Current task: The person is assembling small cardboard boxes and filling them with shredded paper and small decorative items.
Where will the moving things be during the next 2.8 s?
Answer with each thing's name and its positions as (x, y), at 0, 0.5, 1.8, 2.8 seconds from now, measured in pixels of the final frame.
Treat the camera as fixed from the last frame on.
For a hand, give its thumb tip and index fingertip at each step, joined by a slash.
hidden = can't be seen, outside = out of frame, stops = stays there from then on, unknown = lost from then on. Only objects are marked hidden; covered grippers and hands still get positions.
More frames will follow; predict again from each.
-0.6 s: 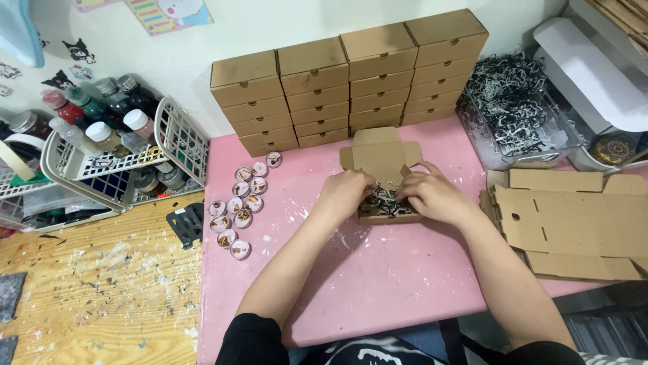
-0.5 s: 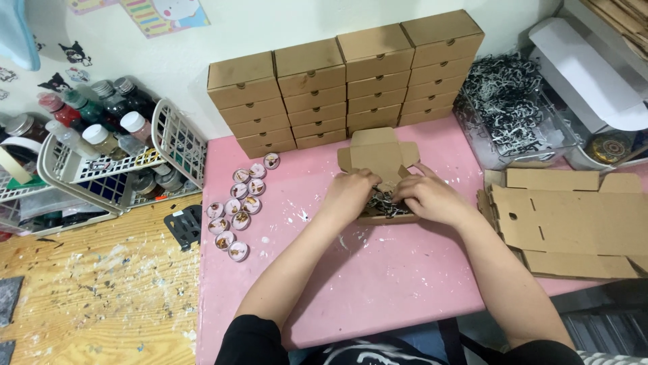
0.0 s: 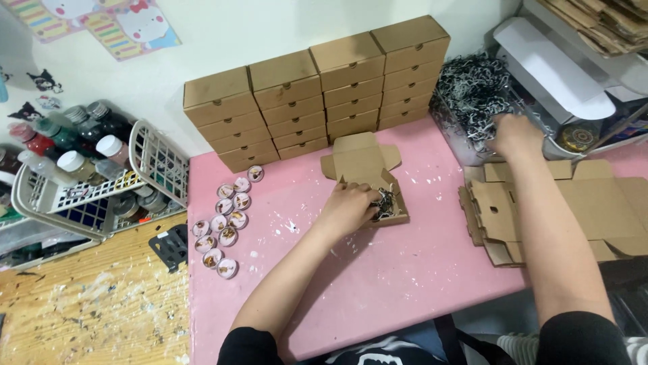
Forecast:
clump of black and white shredded paper: (493, 130) (471, 120) (354, 165) (347, 199)
left hand: (375, 212)/(377, 199) (461, 143)/(462, 103) (354, 173)/(355, 165) (327, 188)/(327, 175)
right hand: (487, 146)/(492, 123) (482, 123)/(479, 115) (450, 138)/(446, 99) (377, 195)/(355, 186)

